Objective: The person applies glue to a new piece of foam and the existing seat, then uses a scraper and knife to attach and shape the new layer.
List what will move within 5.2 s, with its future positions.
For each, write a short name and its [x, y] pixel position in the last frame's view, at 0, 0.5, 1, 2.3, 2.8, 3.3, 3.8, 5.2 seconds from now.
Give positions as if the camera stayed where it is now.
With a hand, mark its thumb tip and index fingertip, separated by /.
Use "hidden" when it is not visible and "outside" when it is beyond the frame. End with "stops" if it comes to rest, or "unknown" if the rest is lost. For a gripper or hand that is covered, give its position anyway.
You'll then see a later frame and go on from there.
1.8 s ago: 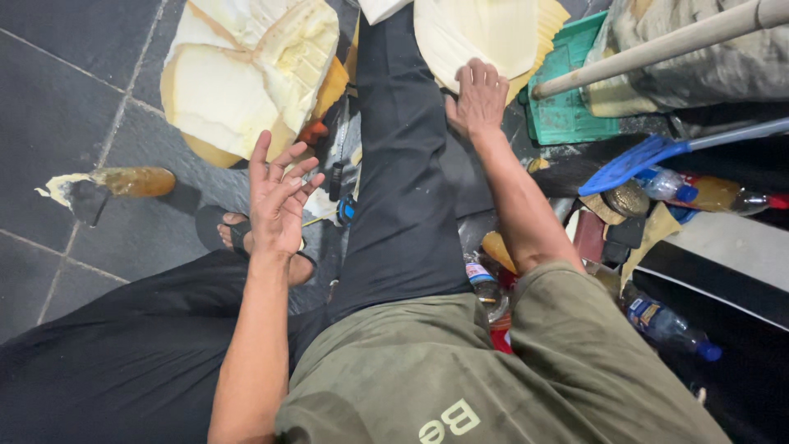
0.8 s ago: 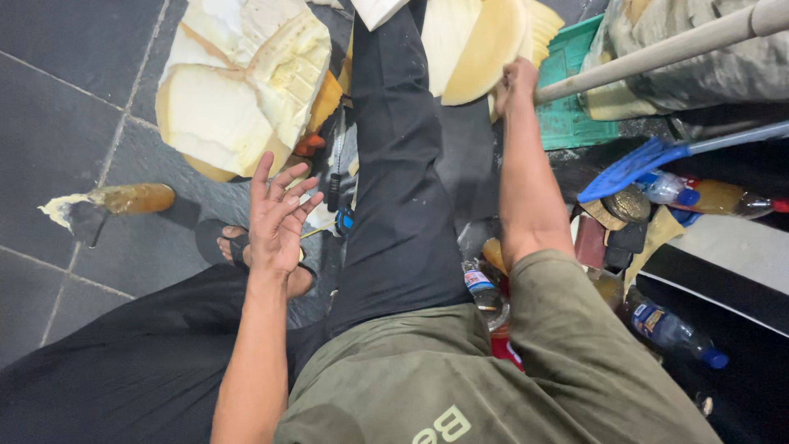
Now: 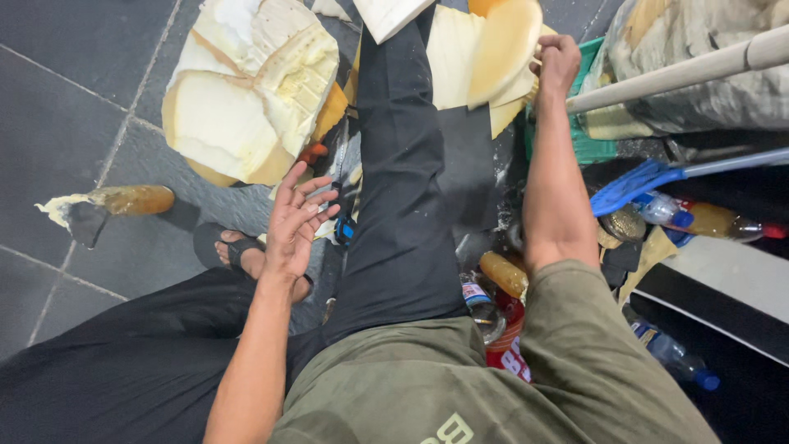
foam-covered motorcycle seat: [253, 91] [253, 91] [253, 91] [237, 123] [241, 104] [251, 107] [208, 116] [246, 107]
black rectangular sheet: [466, 168] [466, 168] [470, 222] [548, 171] [300, 310] [394, 211] [502, 151] [571, 250]
tan half-moon foam piece: [504, 52] [492, 71] stops
left hand: [316, 211]/[306, 173] [319, 217]/[309, 174] [325, 210]/[317, 169] [210, 183]/[163, 170] [224, 177]/[206, 169] [217, 145]/[188, 152] [101, 136]/[100, 111] [220, 156]/[190, 171]
right hand: [549, 64]/[535, 40] [489, 150]/[507, 129] [486, 203]/[496, 194] [692, 48]/[714, 34] [539, 150]/[543, 107] [584, 123]/[595, 89] [614, 133]/[636, 104] [600, 169]/[621, 155]

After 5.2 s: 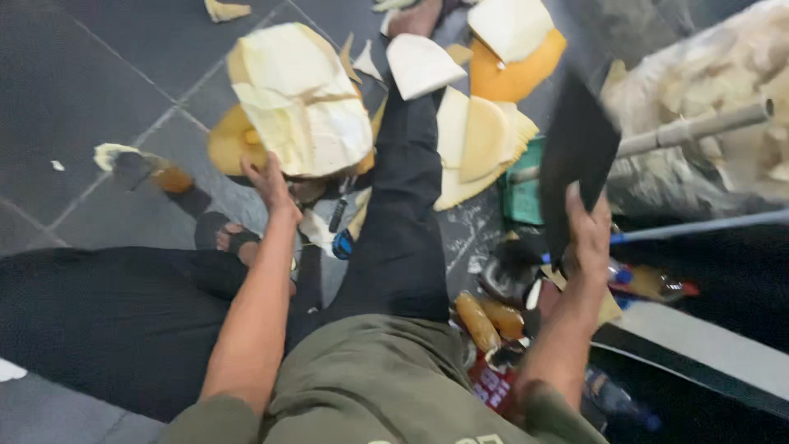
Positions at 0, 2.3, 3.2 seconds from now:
foam-covered motorcycle seat: [298, 105] [294, 137] [294, 137]
black rectangular sheet: [577, 154] hidden [516, 223]
left hand: [267, 137]/[232, 146] [196, 160]/[184, 117] [184, 166]/[173, 118]
right hand: [572, 192]/[586, 188] [441, 71]/[448, 76] [399, 152]/[407, 149]

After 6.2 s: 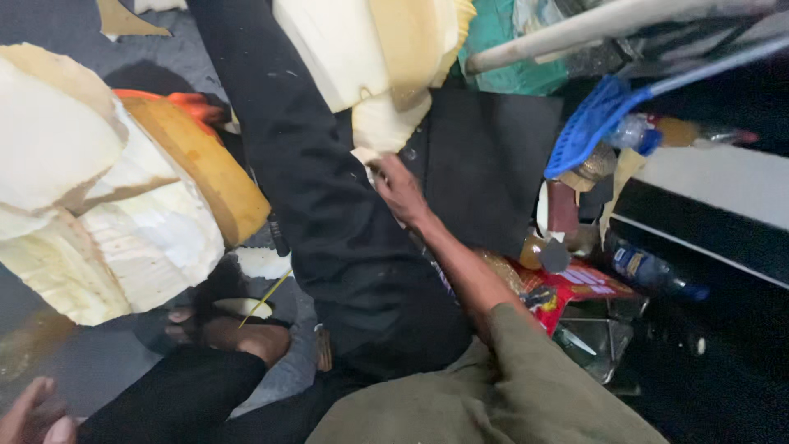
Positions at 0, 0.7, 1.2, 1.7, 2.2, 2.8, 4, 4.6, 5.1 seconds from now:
tan half-moon foam piece: [409, 43] [409, 43] [409, 43] [391, 33] outside outside stops
large square cream and yellow foam sheet: [335, 49] [335, 49] [335, 49] [335, 49] [335, 49] [358, 56] [303, 267] [294, 240] [270, 206]
ribbed pale yellow foam piece: [401, 113] [436, 154] [426, 140] stops
right hand: [378, 171]/[369, 162] [420, 137]/[413, 118] [362, 148]/[363, 134] [398, 95]/[410, 89] outside [413, 64]/[423, 62] [343, 316]/[313, 292] [387, 196]/[383, 147] [364, 233]/[356, 185]

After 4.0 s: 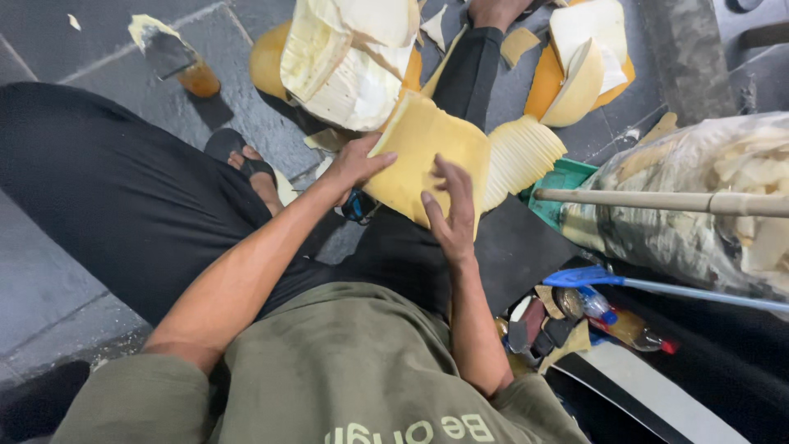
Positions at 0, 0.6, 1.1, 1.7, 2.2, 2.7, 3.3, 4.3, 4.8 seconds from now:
foam-covered motorcycle seat: [348, 59] [348, 59] [348, 59] [348, 59] [348, 59] [348, 59] [348, 59] [341, 51] [319, 31]
large square cream and yellow foam sheet: [425, 160] [425, 151] [412, 137] [455, 119] [473, 136] stops
white rounded square pad: hidden hidden hidden hidden hidden hidden hidden [519, 216] [472, 170]
left hand: [404, 161]/[401, 143] [389, 161]/[397, 137] [349, 137]/[346, 114] [357, 124]/[357, 117] [358, 147]/[355, 145] [367, 155]/[361, 154] [360, 174]/[359, 170] [324, 118]/[341, 107] [272, 54]/[278, 64]
right hand: [426, 199]/[438, 164] [487, 179]/[492, 167] [456, 186]/[469, 165] [488, 188]/[488, 173] [509, 237]/[503, 220] [507, 365]/[499, 362] [502, 354]/[506, 345] [541, 261]/[540, 263] [490, 203]/[495, 203]

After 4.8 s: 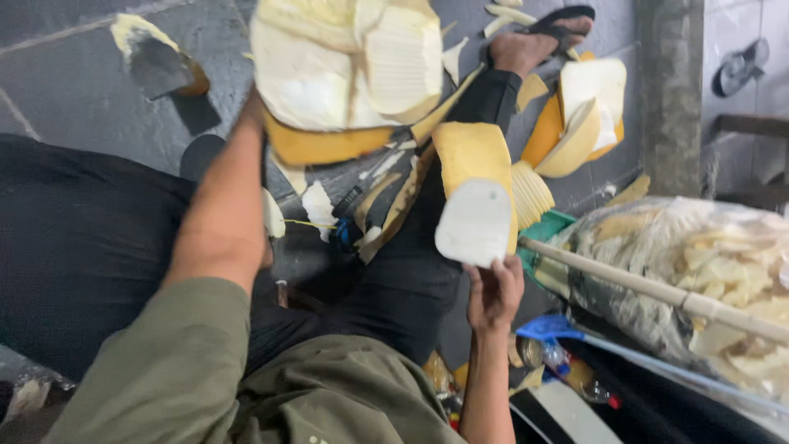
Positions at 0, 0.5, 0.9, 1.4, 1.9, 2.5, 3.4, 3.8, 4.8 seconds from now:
foam-covered motorcycle seat: [348, 68] [371, 141] stops
white rounded square pad: [475, 223] [396, 168] [379, 173] [393, 177] [389, 189] [388, 177] [396, 135] [394, 123] [399, 125]
left hand: [280, 60]/[283, 67] [275, 162]/[307, 177] [351, 191]/[352, 158] [340, 180]/[349, 177] [389, 186]/[397, 164] [379, 164]/[377, 146] [336, 131]/[340, 107] [357, 144]/[364, 119] [364, 130]/[382, 112]
right hand: [491, 267]/[495, 266] [412, 216]/[416, 219] [385, 242]/[380, 227] [431, 157]/[442, 126] [389, 195]/[394, 170] [412, 188]/[398, 167] [417, 140]/[422, 123] [412, 136]/[418, 121] [411, 135]/[424, 121]

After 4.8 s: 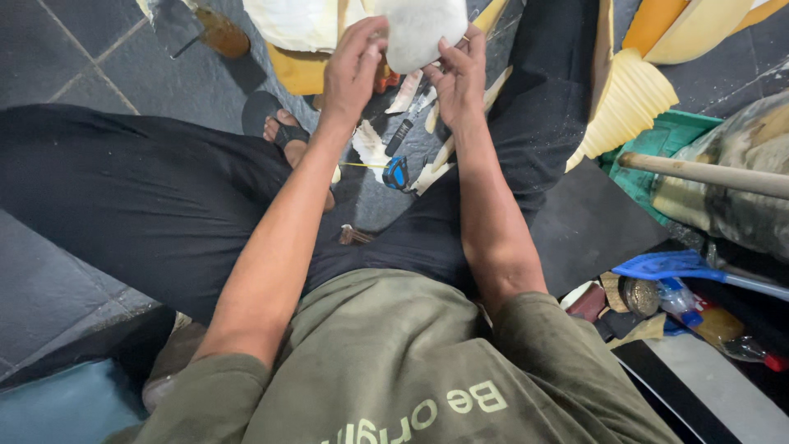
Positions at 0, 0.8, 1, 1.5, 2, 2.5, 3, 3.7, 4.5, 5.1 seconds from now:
white rounded square pad: [422, 30] [401, 41] [407, 27] [455, 25] [431, 29] [435, 32] [438, 32] [436, 20] [438, 29] outside
left hand: [376, 43]/[393, 14] [392, 70]/[374, 29] [388, 53]/[372, 33] [322, 20]/outside [394, 34]/[417, 12] [400, 29]/outside [405, 31]/[424, 5] [407, 55]/outside [425, 49]/[424, 56] [274, 109]/[261, 49]
right hand: [440, 39]/[457, 19] [461, 47]/[465, 23] [436, 62]/[434, 41] [472, 40]/[481, 19] [442, 38]/[447, 23] [441, 36]/[449, 17] [439, 35]/[449, 9] [451, 32]/[460, 8] [448, 20]/[452, 1] [497, 1]/outside

